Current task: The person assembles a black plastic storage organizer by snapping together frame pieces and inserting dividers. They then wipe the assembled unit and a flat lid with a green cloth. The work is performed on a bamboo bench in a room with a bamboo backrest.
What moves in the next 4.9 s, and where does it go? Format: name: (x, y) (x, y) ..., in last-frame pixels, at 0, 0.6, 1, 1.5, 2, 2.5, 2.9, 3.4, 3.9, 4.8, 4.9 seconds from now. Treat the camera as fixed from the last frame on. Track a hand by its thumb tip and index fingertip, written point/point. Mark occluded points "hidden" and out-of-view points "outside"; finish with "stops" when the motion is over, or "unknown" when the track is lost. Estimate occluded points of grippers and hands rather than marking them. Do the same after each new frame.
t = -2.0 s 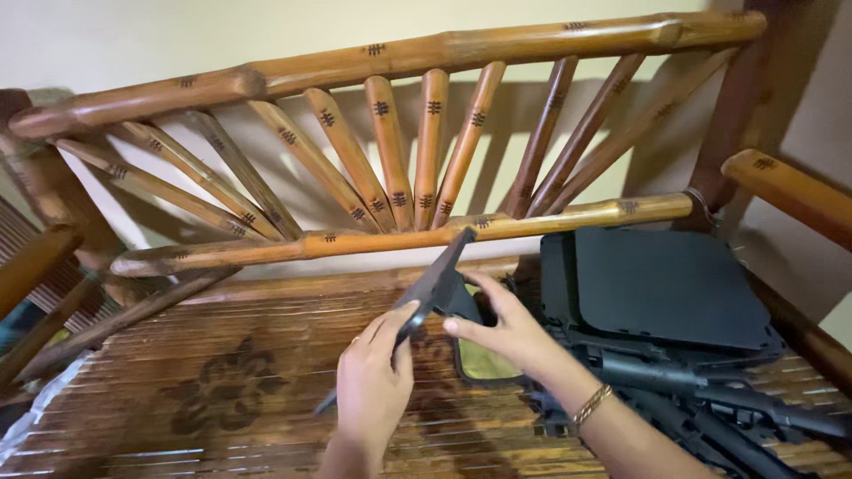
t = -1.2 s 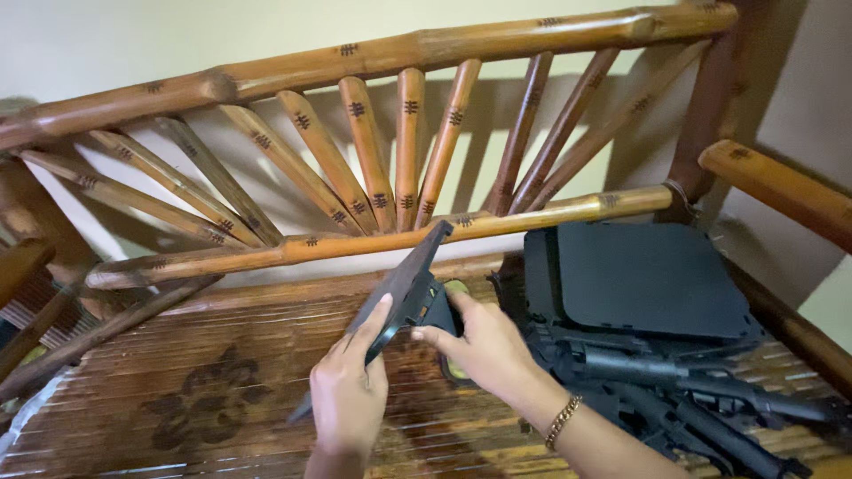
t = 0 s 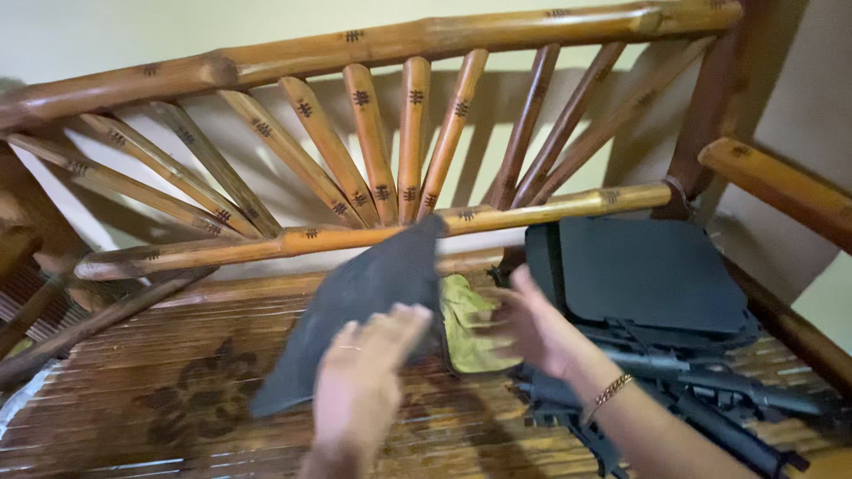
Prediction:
square black plastic panel: (362, 309) (475, 261) (411, 296) (320, 320) (360, 333) (383, 286) (326, 301) (466, 295) (456, 282) (413, 340) (418, 344)
green cloth with dark edging: (474, 327) (474, 327) (460, 336) (452, 340) (435, 305) (428, 373) (488, 298) (412, 390) (446, 358) (374, 301) (384, 286)
left hand: (388, 366)/(420, 311) (355, 333)/(280, 310) (316, 328)/(311, 301) (247, 349)/(250, 329) (333, 343)/(314, 313) (367, 350)/(345, 305) (202, 351)/(237, 317) (362, 337)/(371, 310) (366, 347)/(369, 315) (409, 354)/(391, 321) (422, 365)/(405, 331)
right hand: (516, 274)/(483, 291) (538, 292)/(539, 265) (488, 306)/(485, 301) (455, 399)/(455, 390) (484, 284)/(478, 283) (509, 308)/(489, 303) (565, 267)/(548, 248) (410, 378)/(403, 325) (383, 405)/(373, 353) (421, 356)/(413, 299) (449, 329)/(426, 287)

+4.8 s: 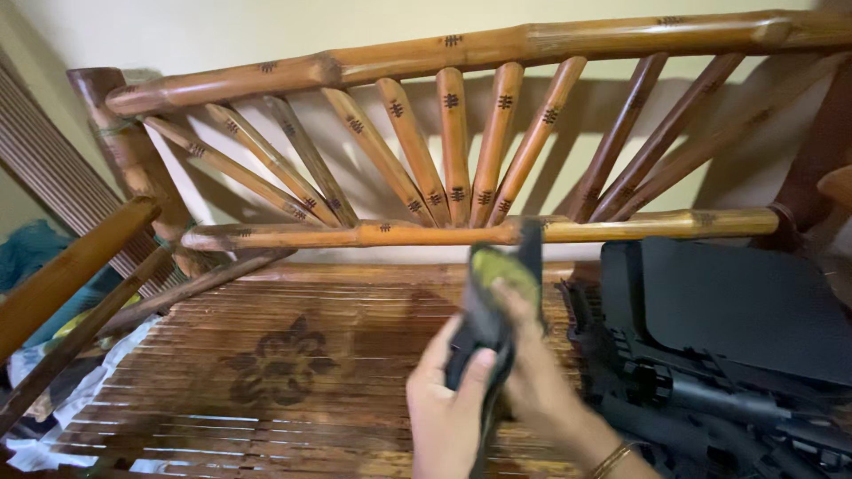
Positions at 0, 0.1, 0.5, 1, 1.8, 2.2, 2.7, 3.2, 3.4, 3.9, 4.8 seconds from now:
square black plastic panel: (490, 339) (493, 343) (510, 300) (520, 295) (478, 330) (466, 392) (475, 380) (478, 378) (483, 374) (485, 367) (441, 268)
green cloth with dark edging: (503, 295) (522, 283) (477, 343) (500, 338) (583, 316) (535, 322) (553, 277) (538, 311) (556, 303) (488, 328) (543, 343)
left hand: (486, 352)/(468, 317) (496, 365)/(480, 329) (480, 372)/(478, 331) (451, 374)/(450, 335) (390, 340)/(375, 302) (450, 341)/(462, 339) (434, 338)/(444, 352) (442, 351)/(451, 350) (449, 350)/(454, 350) (416, 316)/(432, 325) (315, 319)/(305, 320)
right hand: (494, 356)/(492, 298) (523, 333)/(505, 288) (499, 379)/(465, 339) (470, 382)/(449, 341) (560, 312)/(573, 285) (493, 341)/(484, 299) (512, 319)/(497, 283) (559, 287)/(550, 262) (598, 275)/(559, 274) (439, 382)/(444, 315) (555, 280)/(539, 282)

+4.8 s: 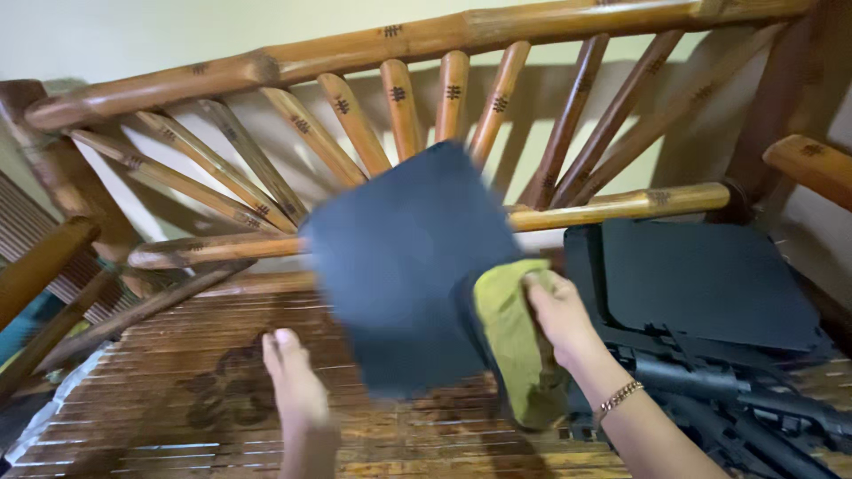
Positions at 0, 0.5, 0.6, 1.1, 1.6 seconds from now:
square black plastic panel: (410, 269) (441, 246) (411, 309) (389, 309) (444, 337)
green cloth with dark edging: (516, 339) (522, 320) (526, 366) (446, 393) (463, 345)
left hand: (277, 331)/(269, 332) (359, 322)/(317, 304) (351, 320)/(349, 302) (332, 329)/(353, 319) (390, 333)/(400, 333)
right hand: (525, 274)/(510, 277) (528, 303)/(526, 300) (483, 366)/(492, 349) (440, 423)/(424, 369) (434, 408)/(427, 362)

